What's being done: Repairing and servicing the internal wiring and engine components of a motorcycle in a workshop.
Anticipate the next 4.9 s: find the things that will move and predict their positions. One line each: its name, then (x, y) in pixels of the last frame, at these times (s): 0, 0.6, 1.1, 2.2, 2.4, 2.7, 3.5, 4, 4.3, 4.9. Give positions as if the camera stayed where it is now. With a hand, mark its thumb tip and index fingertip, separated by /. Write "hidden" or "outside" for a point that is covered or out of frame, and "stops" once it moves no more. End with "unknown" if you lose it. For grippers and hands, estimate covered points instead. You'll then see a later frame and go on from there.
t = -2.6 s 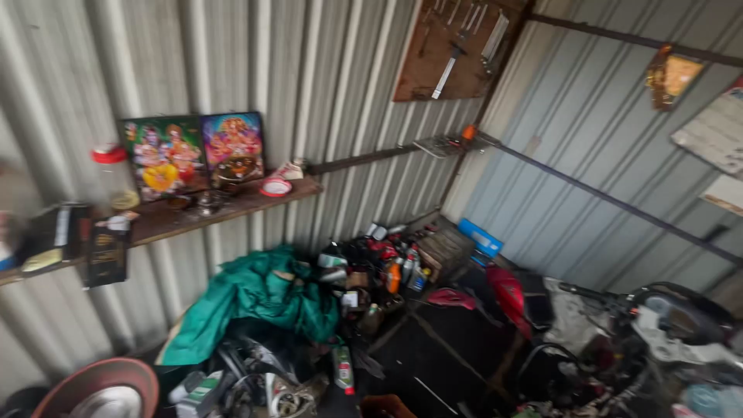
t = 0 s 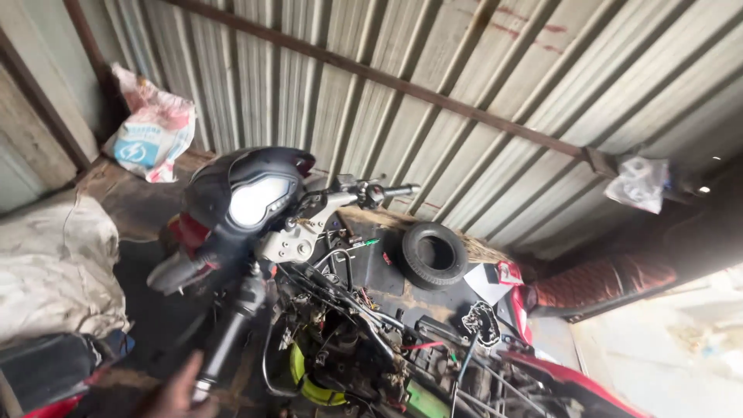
silver ring spanner: hidden hidden (313, 355) (302, 375) (304, 367) (307, 358) (315, 328) stops

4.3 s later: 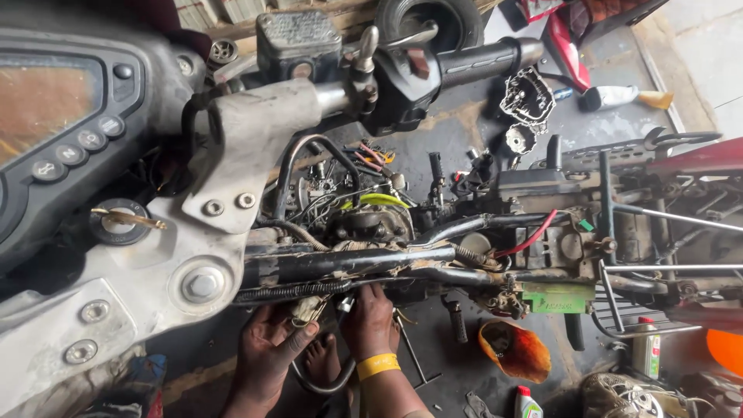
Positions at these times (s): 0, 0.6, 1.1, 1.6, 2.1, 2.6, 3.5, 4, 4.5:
silver ring spanner: (346, 304) (345, 303) (343, 302) (345, 300) (347, 296) (526, 260) (542, 261) (535, 254) (533, 258)
white and red wiring connector bundle: (308, 310) (308, 308) (308, 310) (308, 308) (302, 307) (317, 318) (339, 303) (344, 299) (342, 305)
left hand: (312, 327)/(303, 290) (306, 328)/(300, 297) (307, 329)/(302, 297) (295, 323)/(308, 296) (297, 298)/(315, 290) (335, 287)/(321, 280) (350, 299)/(340, 291) (345, 293)/(335, 285) (360, 309)/(348, 296)
right hand: (352, 299)/(351, 282) (353, 300)/(353, 279) (344, 297)/(348, 279) (342, 294)/(348, 276) (357, 293)/(356, 284) (501, 239)/(506, 215) (480, 241)/(487, 221) stops

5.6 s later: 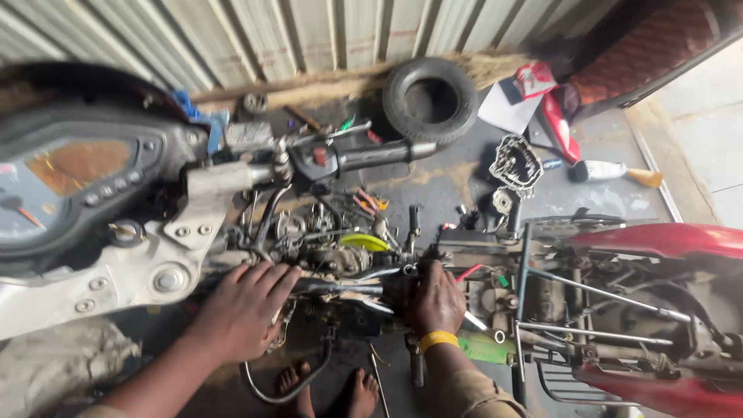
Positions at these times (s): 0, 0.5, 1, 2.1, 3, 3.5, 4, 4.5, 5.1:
silver ring spanner: (455, 308) (366, 347) (297, 378) (320, 323) (316, 324) (314, 325) hidden hidden (296, 342)
left hand: (278, 322)/(298, 263) (274, 338)/(308, 274) (275, 335)/(308, 268) (279, 336)/(313, 269) (275, 339)/(311, 271) (279, 338)/(312, 272) (279, 337)/(312, 271) (279, 342)/(312, 276) (279, 335)/(309, 274)

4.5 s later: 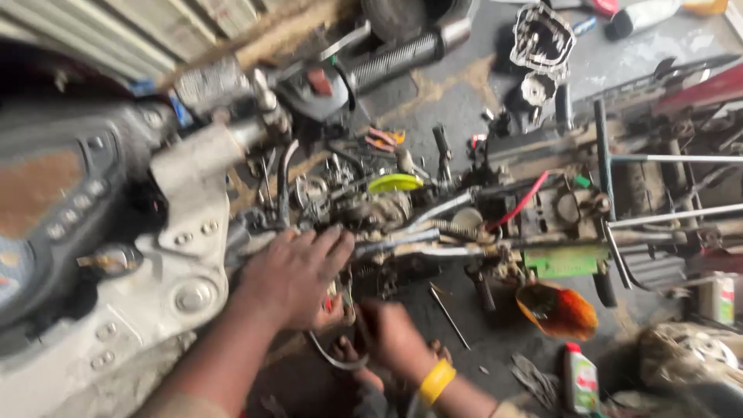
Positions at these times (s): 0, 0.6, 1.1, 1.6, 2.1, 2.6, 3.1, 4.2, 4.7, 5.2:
silver ring spanner: hidden (354, 302) (353, 311) (374, 281) (369, 286) (364, 292) hidden hidden hidden hidden
left hand: (338, 314)/(349, 233) (336, 306)/(346, 232) (339, 309)/(350, 232) (337, 308)/(350, 232) (339, 310)/(347, 233) (336, 304)/(348, 228) stops
right hand: (354, 319)/(355, 319) (340, 331)/(351, 295) (338, 323)/(337, 315) (379, 292)/(379, 297) (311, 322)/(301, 303) (373, 303)/(377, 306) (368, 306)/(373, 298) (372, 300)/(378, 299) (363, 301)/(367, 295) (331, 314)/(330, 307)

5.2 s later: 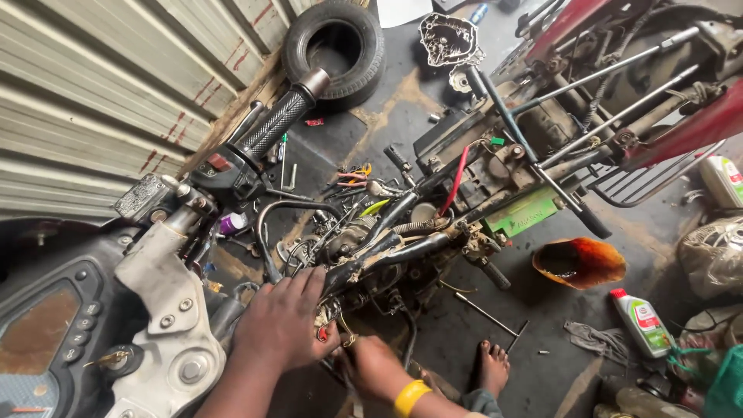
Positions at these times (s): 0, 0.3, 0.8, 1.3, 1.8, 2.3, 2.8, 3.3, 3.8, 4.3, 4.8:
silver ring spanner: hidden hidden (308, 383) (344, 328) (336, 344) (329, 359) (321, 374) hidden hidden hidden hidden
right hand: (341, 347)/(338, 341) (367, 309)/(374, 306) (320, 339)/(325, 337) (353, 344)/(355, 339) (370, 307)/(381, 304) (365, 319)/(372, 319) (325, 346)/(325, 335) (371, 306)/(377, 304) (337, 344)/(334, 332) (365, 322)/(367, 317) (343, 342)/(341, 333)

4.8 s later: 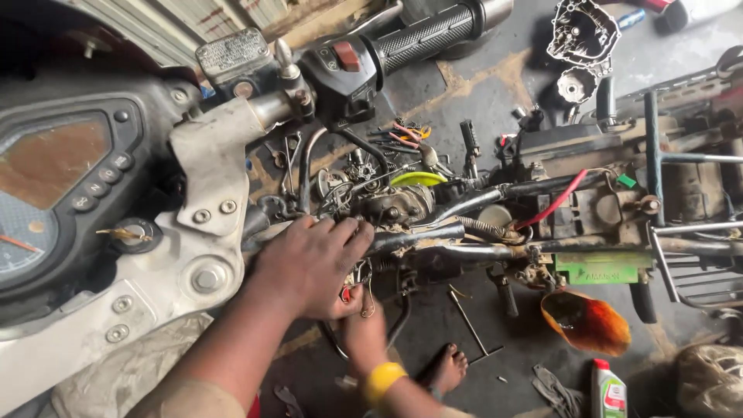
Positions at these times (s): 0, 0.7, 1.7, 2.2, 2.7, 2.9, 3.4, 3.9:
silver ring spanner: hidden hidden (455, 297) hidden hidden hidden (452, 297) (305, 314)
right hand: (343, 295)/(344, 285) (381, 290)/(385, 291) (393, 278)/(401, 283) (329, 299)/(327, 287) (383, 297)/(384, 289) (389, 291)/(395, 288) (400, 278)/(409, 284) (326, 300)/(338, 280)

